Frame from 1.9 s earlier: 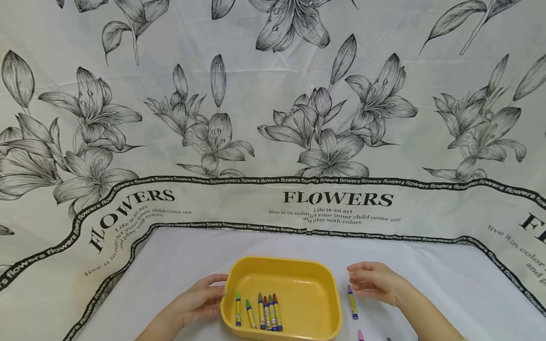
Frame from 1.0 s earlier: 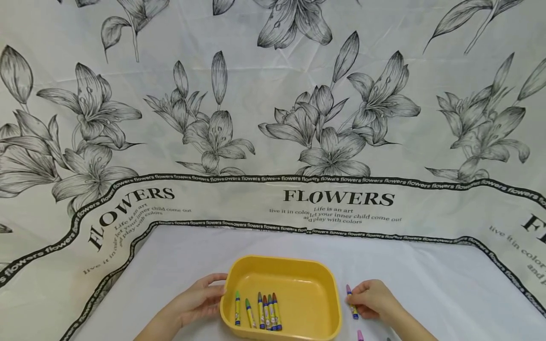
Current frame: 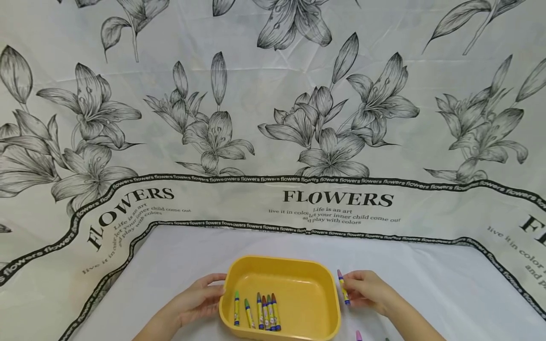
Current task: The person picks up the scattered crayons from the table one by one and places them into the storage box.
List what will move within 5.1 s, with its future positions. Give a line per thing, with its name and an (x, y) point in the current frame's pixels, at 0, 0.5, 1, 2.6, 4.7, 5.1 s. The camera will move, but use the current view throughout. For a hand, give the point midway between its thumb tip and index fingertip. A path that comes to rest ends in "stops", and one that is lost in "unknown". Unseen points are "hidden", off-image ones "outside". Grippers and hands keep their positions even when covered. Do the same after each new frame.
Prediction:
purple crayon: (343, 287) (337, 274) (321, 273) (280, 312) stops
right hand: (348, 283) (341, 270) (325, 269) (313, 276) unknown

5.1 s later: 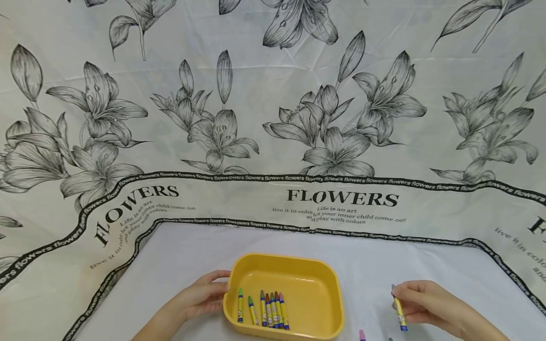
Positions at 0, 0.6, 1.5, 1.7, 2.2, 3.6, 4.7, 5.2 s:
gray crayon: hidden (353, 292) (311, 291) (302, 290) (294, 312) (289, 312) stops

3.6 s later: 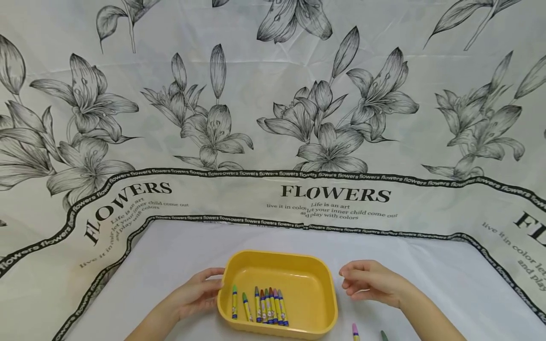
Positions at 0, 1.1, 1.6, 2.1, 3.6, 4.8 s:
dark green crayon: (384, 336) (384, 336) (381, 328) (378, 319) (295, 305) (288, 308)

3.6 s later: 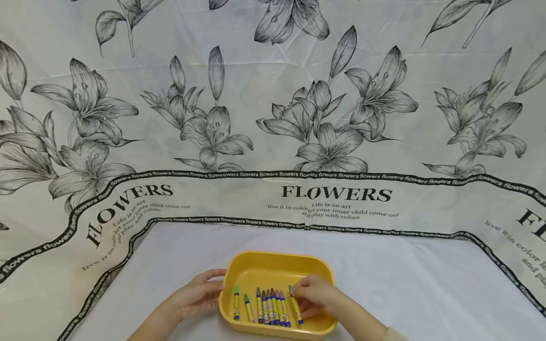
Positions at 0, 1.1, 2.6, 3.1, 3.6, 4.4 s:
pink crayon: (357, 333) (357, 333) hidden (349, 331) (348, 295) (300, 290)
right hand: (299, 294) (330, 279) unknown

